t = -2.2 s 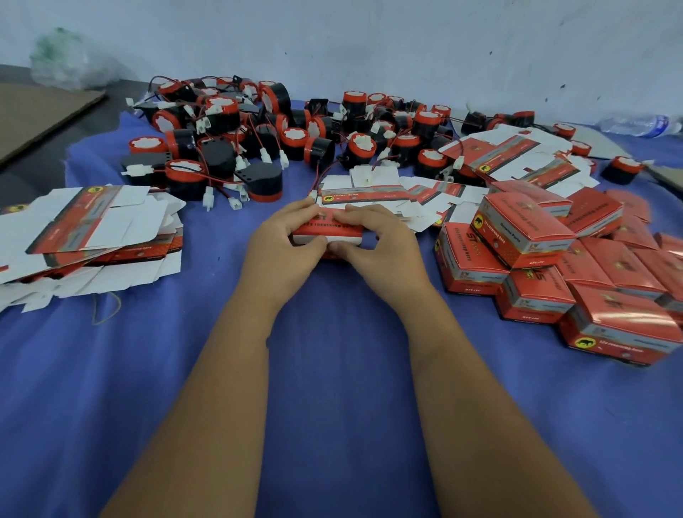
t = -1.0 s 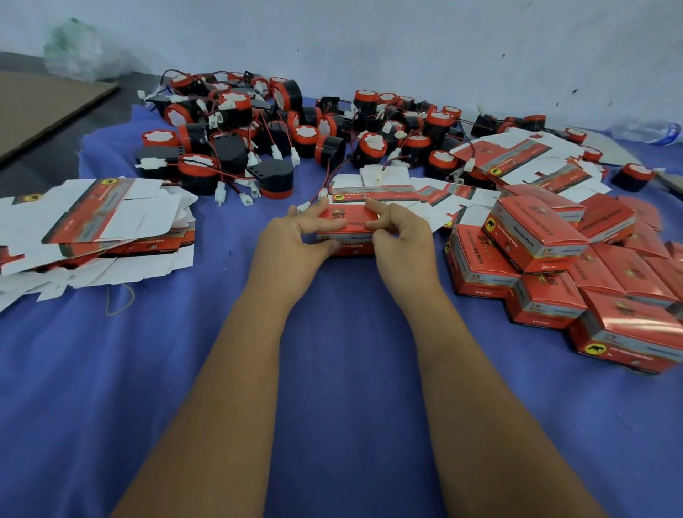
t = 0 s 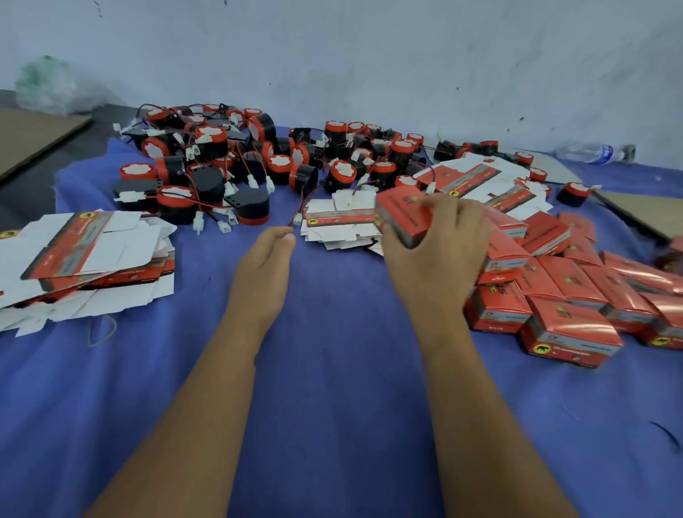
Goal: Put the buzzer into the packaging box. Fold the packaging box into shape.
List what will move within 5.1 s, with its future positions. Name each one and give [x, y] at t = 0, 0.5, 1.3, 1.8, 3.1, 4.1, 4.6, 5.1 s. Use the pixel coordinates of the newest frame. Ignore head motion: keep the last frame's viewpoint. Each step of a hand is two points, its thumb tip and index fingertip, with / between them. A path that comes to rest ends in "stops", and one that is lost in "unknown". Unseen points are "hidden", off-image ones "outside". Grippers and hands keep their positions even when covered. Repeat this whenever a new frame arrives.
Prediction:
red packaging box: [409, 215] [483, 240] stops
red packaging box: [344, 218] [344, 218] [319, 247] [317, 225] [308, 242] [317, 250] [316, 247] [280, 215]
left hand: [288, 233]/[300, 226] [290, 254]/[303, 246] [290, 244]/[287, 226] [310, 229]/[285, 187] [260, 207]/[294, 197] [292, 235]/[303, 222] [303, 234]/[305, 212] [278, 221]/[270, 215]
right hand: [391, 220]/[426, 203] [411, 219]/[406, 182] [309, 264]/[332, 258] [357, 225]/[360, 239] [329, 242]/[322, 216] [332, 242]/[325, 226] [328, 231]/[320, 216] [316, 234]/[322, 212]

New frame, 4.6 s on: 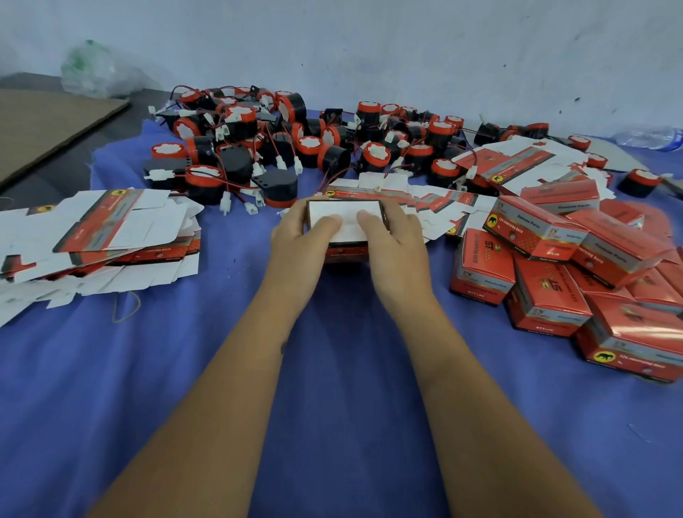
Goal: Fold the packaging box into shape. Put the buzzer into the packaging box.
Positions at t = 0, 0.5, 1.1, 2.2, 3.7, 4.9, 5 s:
red packaging box: [345, 230] [309, 195] [235, 191] [311, 193] [317, 225] [333, 235] [333, 235]
black and red wired buzzer: [334, 160] [334, 160] [334, 160] [356, 226] [302, 224] [320, 230] [322, 230]
left hand: [332, 215]/[335, 191] [306, 201]/[297, 195] [231, 191]/[204, 203] [305, 185]/[298, 192] [312, 215]/[284, 182] [325, 221]/[323, 194] [314, 210]/[331, 200]
right hand: [359, 211]/[350, 196] [346, 215]/[353, 190] [286, 231]/[299, 236] [335, 239]/[353, 199] [350, 213]/[323, 221] [354, 231]/[347, 193] [343, 227]/[335, 194]

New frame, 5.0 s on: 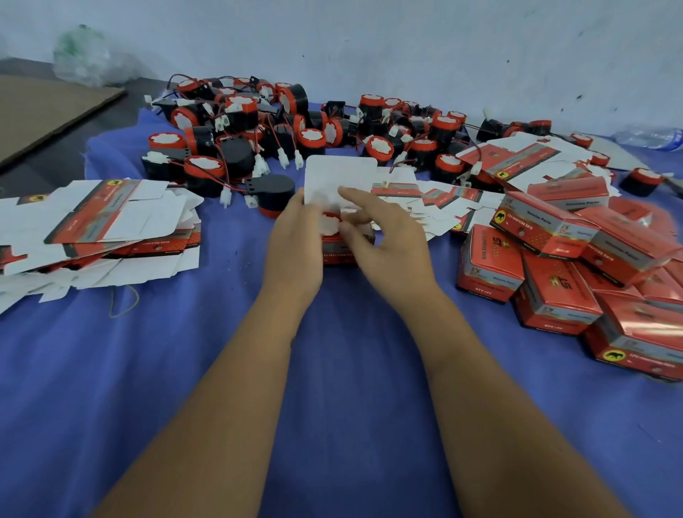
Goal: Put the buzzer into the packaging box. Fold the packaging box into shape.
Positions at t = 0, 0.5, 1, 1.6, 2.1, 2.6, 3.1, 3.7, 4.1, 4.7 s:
red packaging box: [337, 230] [343, 238] [338, 230] [348, 233] [347, 229] [357, 227] [516, 204] [530, 217] stops
red packaging box: [391, 189] [391, 189] [391, 189] [391, 189] [391, 189] [391, 189] [391, 189] [391, 189] [357, 213] [346, 201]
left hand: [319, 203]/[337, 193] [321, 219]/[330, 208] [325, 225]/[330, 198] [336, 217]/[339, 201] [338, 237]/[339, 215] [335, 236]/[356, 214] [343, 237]/[366, 233] [324, 236]/[346, 228] [307, 223]/[313, 206] [306, 209]/[302, 172]
right hand: [350, 221]/[342, 187] [361, 225]/[353, 189] [356, 241]/[346, 211] [372, 223]/[361, 199] [371, 227]/[356, 216] [345, 244]/[369, 219] [500, 208]/[536, 202] [378, 218]/[399, 183] [351, 241]/[376, 232] [377, 216]/[382, 216]

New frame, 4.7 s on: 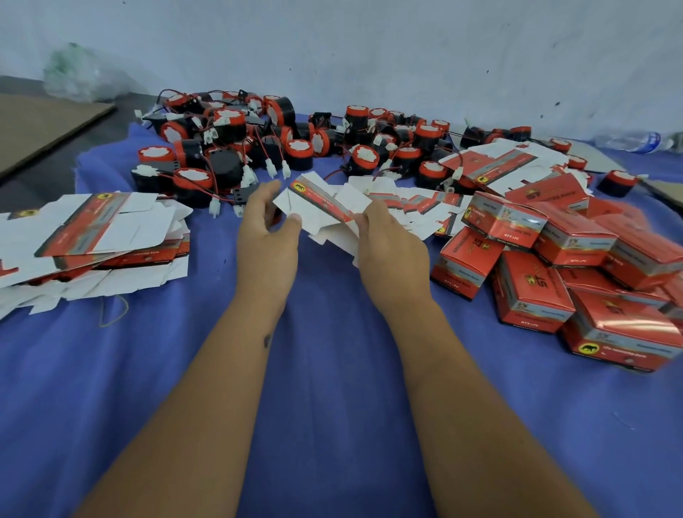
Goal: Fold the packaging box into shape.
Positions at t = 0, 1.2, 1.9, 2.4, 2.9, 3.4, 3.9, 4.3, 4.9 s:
red packaging box: [326, 208] [333, 223] [330, 234] [335, 236] [338, 235] [337, 241] [329, 239] [332, 239] [358, 228]
left hand: [292, 217]/[287, 182] [323, 208]/[302, 167] [311, 207]/[294, 178] [312, 200]/[328, 177] [309, 211]/[315, 182] [318, 219]/[332, 205] [311, 225]/[319, 202] [316, 227]/[320, 198] [320, 206]/[327, 197]
right hand: [361, 222]/[365, 222] [347, 198]/[352, 180] [342, 218]/[342, 207] [359, 231]/[349, 201] [355, 199]/[336, 189] [351, 223]/[339, 212] [345, 228]/[332, 201] [352, 229]/[338, 202] [384, 199]/[357, 197]

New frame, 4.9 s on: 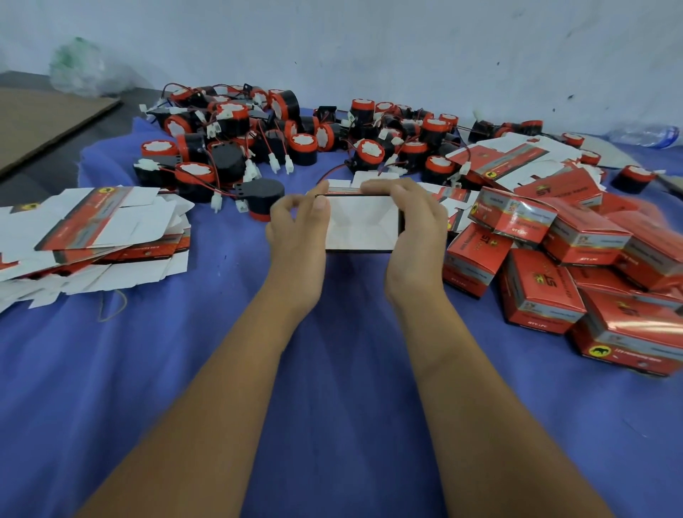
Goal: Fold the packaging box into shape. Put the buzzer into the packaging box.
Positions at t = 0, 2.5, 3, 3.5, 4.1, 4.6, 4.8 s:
red packaging box: [360, 223] [318, 225] [321, 224] [317, 226] [319, 230] [313, 226] [309, 225]
black and red wired buzzer: [261, 199] hidden [311, 203] [315, 217] [306, 207] [298, 222] [292, 222]
left hand: [321, 200]/[329, 191] [315, 225]/[303, 203] [297, 224]/[307, 196] [288, 218]/[303, 239] [277, 200]/[301, 225] [309, 216]/[297, 208] [299, 214]/[281, 200]

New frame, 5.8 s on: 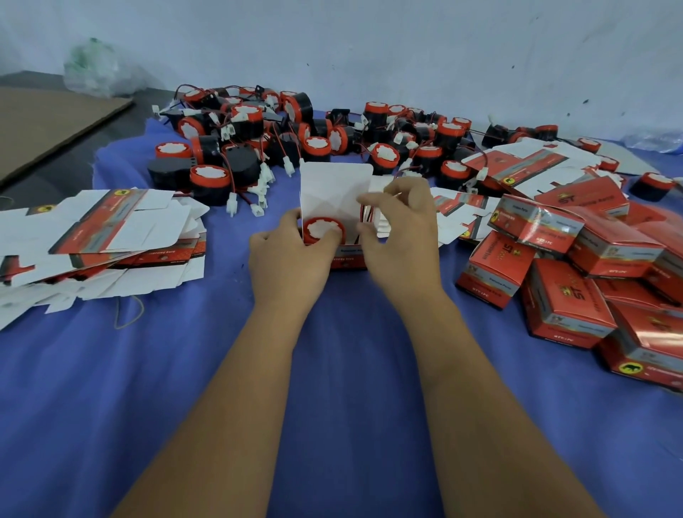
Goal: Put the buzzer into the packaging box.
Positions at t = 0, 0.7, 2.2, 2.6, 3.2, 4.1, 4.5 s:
red packaging box: [338, 233] [342, 239] [349, 239] [347, 241] [346, 237] [409, 266] [501, 279]
left hand: [332, 222]/[315, 213] [321, 208]/[333, 220] [328, 237]/[337, 207] [325, 223]/[338, 214] [336, 239]/[338, 215] [319, 226]/[344, 227] [325, 230]/[349, 231]
right hand: [364, 223]/[362, 197] [355, 226]/[342, 206] [351, 245]/[349, 213] [358, 230]/[355, 215] [368, 234]/[360, 232] [398, 242]/[424, 231] [431, 234]/[435, 210]

